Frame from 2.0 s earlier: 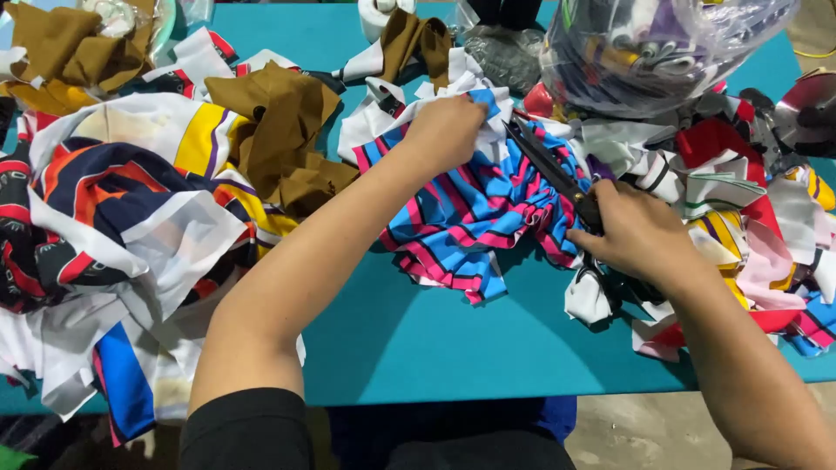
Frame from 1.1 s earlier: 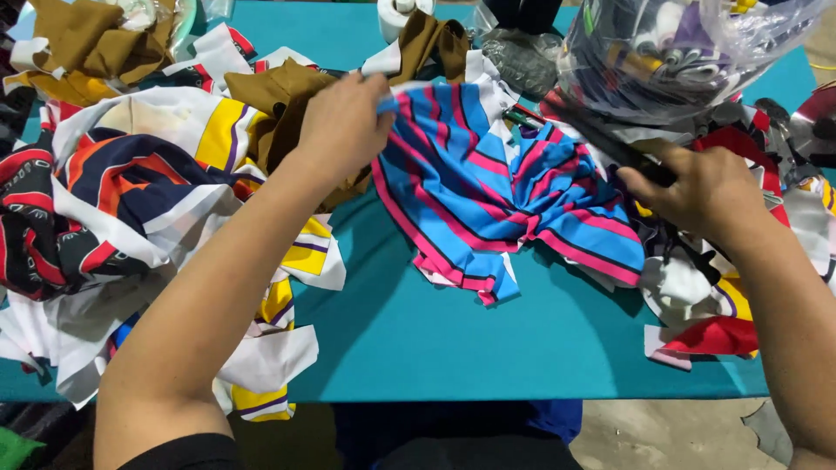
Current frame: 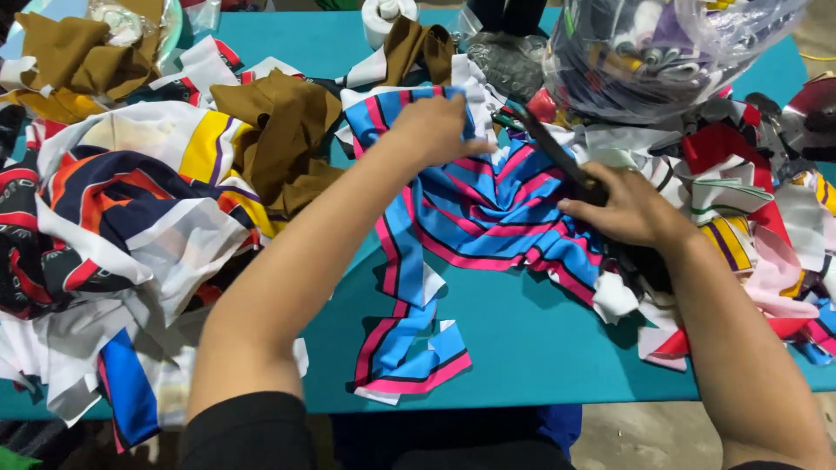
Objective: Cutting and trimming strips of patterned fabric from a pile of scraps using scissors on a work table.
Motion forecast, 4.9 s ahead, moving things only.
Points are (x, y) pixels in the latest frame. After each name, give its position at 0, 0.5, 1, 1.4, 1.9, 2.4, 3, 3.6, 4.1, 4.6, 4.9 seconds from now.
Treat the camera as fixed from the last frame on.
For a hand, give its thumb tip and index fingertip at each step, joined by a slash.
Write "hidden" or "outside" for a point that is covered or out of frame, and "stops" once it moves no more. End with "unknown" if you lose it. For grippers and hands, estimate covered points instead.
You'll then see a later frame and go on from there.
large black scissors with white cloth tie: (583, 180) (589, 173) (587, 175) (567, 187) (627, 145) (486, 188) (476, 174) (524, 182) (544, 161) (504, 169) (572, 137)
blue and pink striped fabric: (477, 209) (480, 205) (471, 205) (468, 196) (485, 176) (488, 197) (488, 197) (488, 197) (488, 197) (476, 218) (491, 218)
left hand: (497, 148)/(455, 115) (460, 130)/(456, 133) (408, 155)/(372, 109) (359, 115)/(354, 80) (435, 281)/(427, 272) (446, 123)/(489, 119) (417, 45)/(450, 33) (471, 42)/(510, 68) (538, 64)/(557, 56) (460, 317)/(456, 319) (414, 149)/(403, 124)
right hand: (562, 206)/(568, 181) (569, 201)/(568, 175) (565, 207)/(568, 196) (550, 225)/(549, 187) (606, 188)/(625, 151) (468, 217)/(468, 183) (511, 265)/(507, 215) (548, 261)/(587, 147) (546, 272)/(537, 221) (515, 240)/(529, 189) (544, 207)/(572, 165)

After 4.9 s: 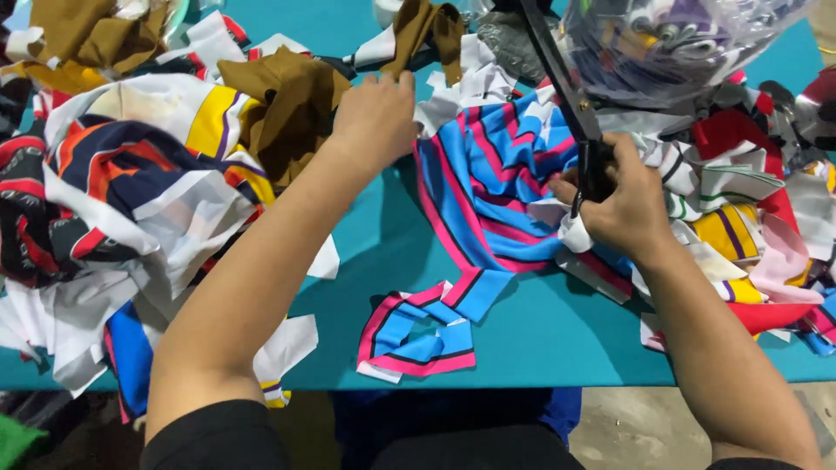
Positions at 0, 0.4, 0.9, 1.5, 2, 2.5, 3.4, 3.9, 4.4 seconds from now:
large black scissors with white cloth tie: (581, 120) (519, 142) (616, 109) (528, 144) (575, 126) (560, 130) (533, 136) (543, 139) (543, 147)
blue and pink striped fabric: (496, 202) (491, 191) (495, 191) (487, 175) (489, 147) (492, 154) (489, 150) (487, 151) (475, 150)
left hand: (420, 131)/(409, 105) (418, 90)/(418, 78) (489, 143)/(485, 100) (427, 159)/(419, 132) (460, 201)/(452, 175) (451, 198)/(431, 195) (478, 175)/(453, 97) (463, 172)/(461, 127) (452, 152)/(454, 124)
right hand: (550, 191)/(580, 148) (513, 204)/(541, 164) (577, 162)/(621, 133) (520, 209)/(538, 167) (534, 190)/(566, 151) (536, 209)/(544, 170) (512, 219)/(533, 164) (527, 217)/(529, 160) (591, 195)/(547, 215)

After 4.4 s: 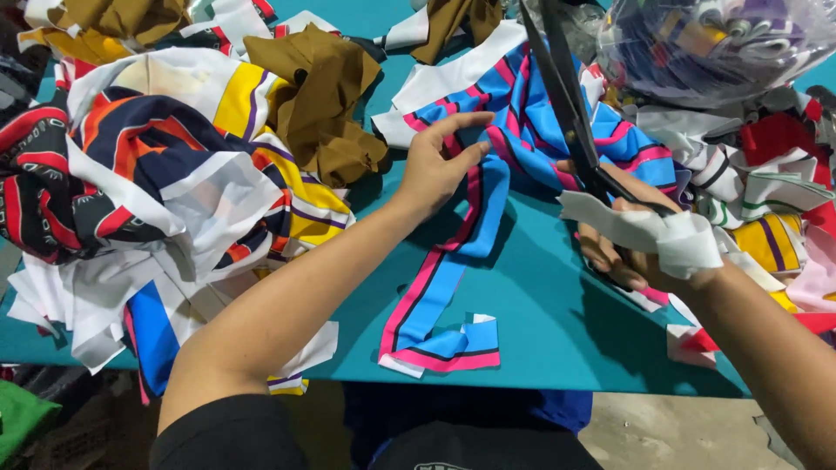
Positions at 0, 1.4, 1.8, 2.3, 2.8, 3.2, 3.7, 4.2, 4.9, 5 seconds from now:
large black scissors with white cloth tie: (580, 144) (541, 262) (536, 260) (539, 259) (538, 261) (536, 261) (534, 263) (535, 262) (539, 272) (555, 281)
blue and pink striped fabric: (516, 144) (537, 172) (539, 173) (545, 174) (544, 173) (544, 174) (547, 172) (544, 172) (541, 171) (538, 166)
left hand: (487, 144)/(491, 115) (499, 169)/(499, 109) (503, 184)/(500, 111) (508, 192)/(504, 109) (511, 196)/(501, 108) (512, 200)/(501, 109) (504, 163)/(507, 112) (515, 198)/(503, 101) (467, 122)/(486, 100) (439, 98)/(468, 95)
right hand: (628, 196)/(580, 215) (606, 344)/(540, 284) (587, 334)/(524, 275) (586, 341)/(527, 277) (574, 339)/(521, 279) (549, 333)/(521, 279) (552, 341)/(523, 286) (557, 343)/(521, 286) (550, 362)/(549, 285) (570, 376)/(575, 289)

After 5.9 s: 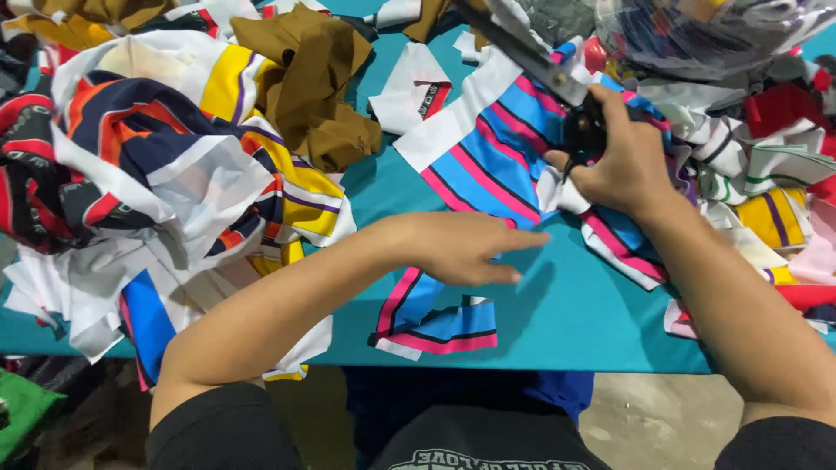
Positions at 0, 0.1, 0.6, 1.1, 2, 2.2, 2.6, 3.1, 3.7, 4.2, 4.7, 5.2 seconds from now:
large black scissors with white cloth tie: (562, 85) (563, 95) (633, 150) (585, 109) (621, 96) (611, 98) (627, 95) (608, 106) (619, 84) (630, 82) (589, 101) (617, 92)
blue and pink striped fabric: (516, 163) (516, 158) (536, 173) (527, 171) (530, 157) (520, 164) (531, 159) (518, 179) (512, 180) (515, 164) (521, 155) (524, 160)
left hand: (520, 275)/(549, 241) (506, 248)/(524, 227) (481, 158)/(470, 157) (506, 175)/(455, 176) (428, 55)/(427, 24) (403, 38)/(409, 15) (479, 162)/(464, 148) (495, 323)/(481, 311) (528, 146)/(543, 84) (479, 135)/(461, 110) (468, 173)/(448, 141) (483, 122)/(481, 93)
right hand: (554, 160)/(592, 91) (559, 165)/(591, 95) (624, 223)/(676, 143) (597, 163)/(624, 106) (599, 152)/(655, 99) (592, 151)/(641, 98) (626, 179)/(668, 99) (599, 184)/(638, 121) (582, 156)/(632, 115) (589, 155)/(636, 109) (571, 168)/(604, 119) (576, 157)/(621, 113)

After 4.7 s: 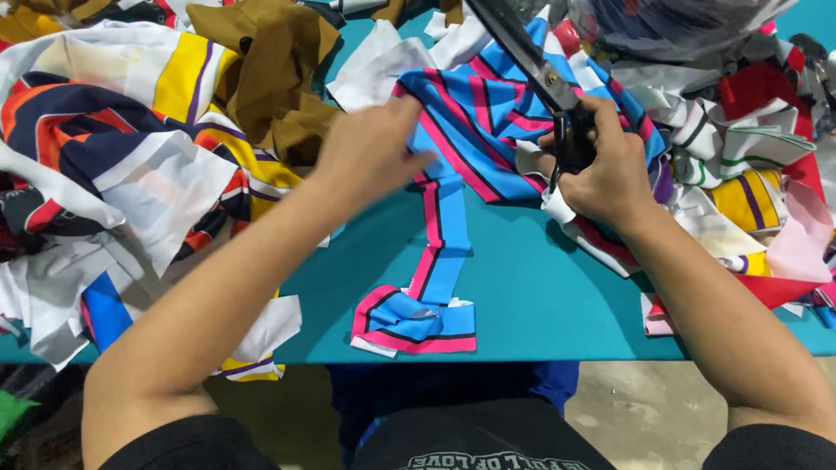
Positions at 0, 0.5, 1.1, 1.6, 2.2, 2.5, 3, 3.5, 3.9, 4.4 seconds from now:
large black scissors with white cloth tie: (553, 86) (579, 75) (588, 90) (522, 121) (520, 122) (529, 116) (531, 88) (539, 99) (519, 155) (516, 120)
left hand: (435, 164)/(413, 131) (447, 111)/(444, 81) (432, 75)/(409, 56) (382, 81)/(361, 75) (444, 148)/(415, 83) (447, 143)/(468, 127) (434, 153)/(446, 117) (430, 141)/(447, 125) (416, 131)/(428, 100) (428, 138)/(436, 108)
right hand: (538, 155)/(568, 104) (542, 144)/(584, 98) (540, 159)/(586, 104) (512, 190)/(536, 123) (516, 180)/(534, 130) (514, 174)/(538, 120) (519, 165)/(540, 109) (558, 144)/(528, 119) (587, 223)/(535, 167) (549, 143)/(549, 234)

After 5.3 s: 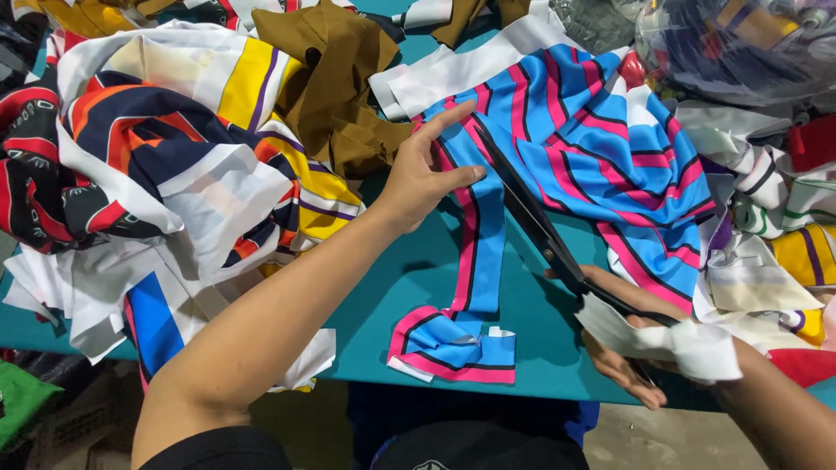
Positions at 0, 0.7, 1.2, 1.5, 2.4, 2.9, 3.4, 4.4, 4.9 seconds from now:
large black scissors with white cloth tie: (549, 245) (528, 228) stops
left hand: (481, 169)/(472, 107) (489, 178)/(455, 88) (490, 180)/(455, 93) (490, 182)/(454, 92) (489, 183)/(454, 93) (464, 137)/(455, 82) (487, 165)/(454, 83) (479, 160)/(451, 87) (485, 171)/(454, 90)
right hand: (587, 311)/(555, 290) (565, 278)/(525, 352) (565, 301)/(522, 262) (556, 297)/(521, 260) (543, 304)/(518, 261) (545, 304)/(518, 264) (559, 314)/(521, 266) (559, 308)/(522, 266) (548, 308)/(520, 262)

